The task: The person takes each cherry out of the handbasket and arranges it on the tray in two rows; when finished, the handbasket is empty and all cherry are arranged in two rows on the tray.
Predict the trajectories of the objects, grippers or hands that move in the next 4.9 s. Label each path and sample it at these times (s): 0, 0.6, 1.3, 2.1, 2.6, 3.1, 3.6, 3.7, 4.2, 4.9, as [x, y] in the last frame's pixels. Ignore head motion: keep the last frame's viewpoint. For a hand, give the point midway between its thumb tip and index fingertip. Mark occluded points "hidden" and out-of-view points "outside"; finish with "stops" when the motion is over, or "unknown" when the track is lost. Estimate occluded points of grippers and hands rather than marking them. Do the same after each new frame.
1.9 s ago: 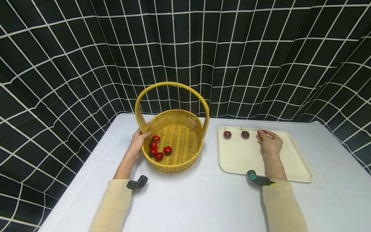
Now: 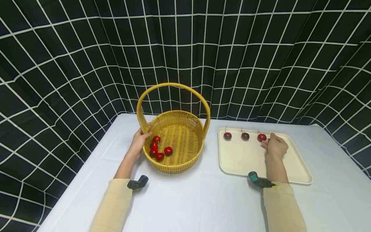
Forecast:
right hand: [277, 134] [281, 123] [275, 110] [256, 108] [234, 114] [206, 123] [188, 128] [185, 129] [178, 135] [173, 139]

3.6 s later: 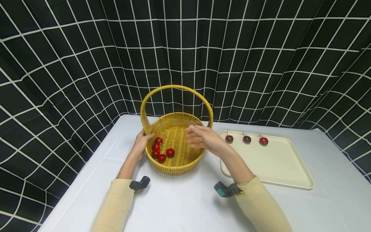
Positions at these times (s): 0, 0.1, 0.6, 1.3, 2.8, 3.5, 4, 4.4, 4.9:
red cherry: [170, 153] [170, 153] [170, 153] [170, 153] [171, 152] [171, 146] [172, 140] [177, 139] [188, 138]
right hand: [191, 130] [188, 130] [180, 137] [175, 141] [170, 146] [171, 148] [173, 140] [179, 138] [190, 137]

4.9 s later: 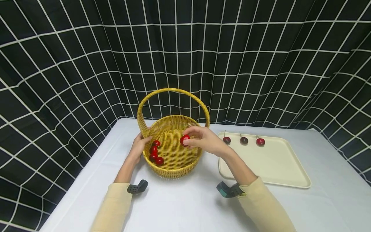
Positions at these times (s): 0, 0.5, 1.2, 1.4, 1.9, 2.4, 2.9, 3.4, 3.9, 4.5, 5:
red cherry: [185, 140] [200, 139] [223, 130] [230, 126] [251, 123] [265, 126] [268, 132] [272, 139] [273, 143] [276, 143] [276, 143]
right hand: [187, 139] [202, 137] [226, 127] [232, 124] [256, 119] [271, 121] [274, 128] [276, 137] [277, 141] [282, 142] [283, 141]

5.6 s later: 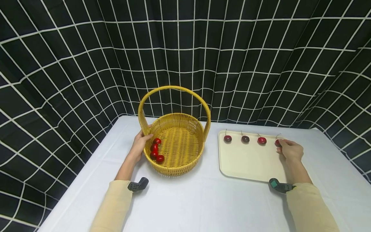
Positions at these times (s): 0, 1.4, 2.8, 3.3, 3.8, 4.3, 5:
right hand: [287, 141] [296, 140] [254, 137] [235, 138] [217, 136] [203, 134] [186, 133]

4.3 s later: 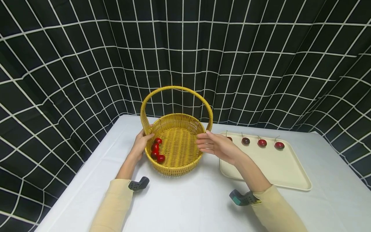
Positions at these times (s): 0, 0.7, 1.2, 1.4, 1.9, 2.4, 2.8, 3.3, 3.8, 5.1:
red cherry: [161, 159] [161, 159] [161, 159] [161, 159] [161, 159] [161, 159] [159, 161] [163, 163] [164, 161] [169, 147]
right hand: [205, 135] [187, 133] [179, 137] [177, 137] [168, 144] [163, 148] [159, 153] [161, 157] [164, 162] [172, 146]

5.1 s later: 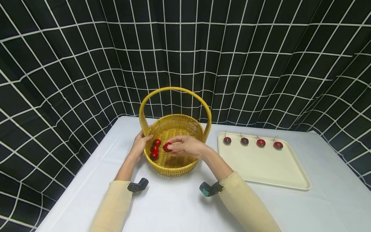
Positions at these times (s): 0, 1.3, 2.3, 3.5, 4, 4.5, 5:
red cherry: [168, 148] [199, 141] [228, 142] [228, 154] stops
right hand: [171, 147] [202, 140] [233, 141] [233, 153] stops

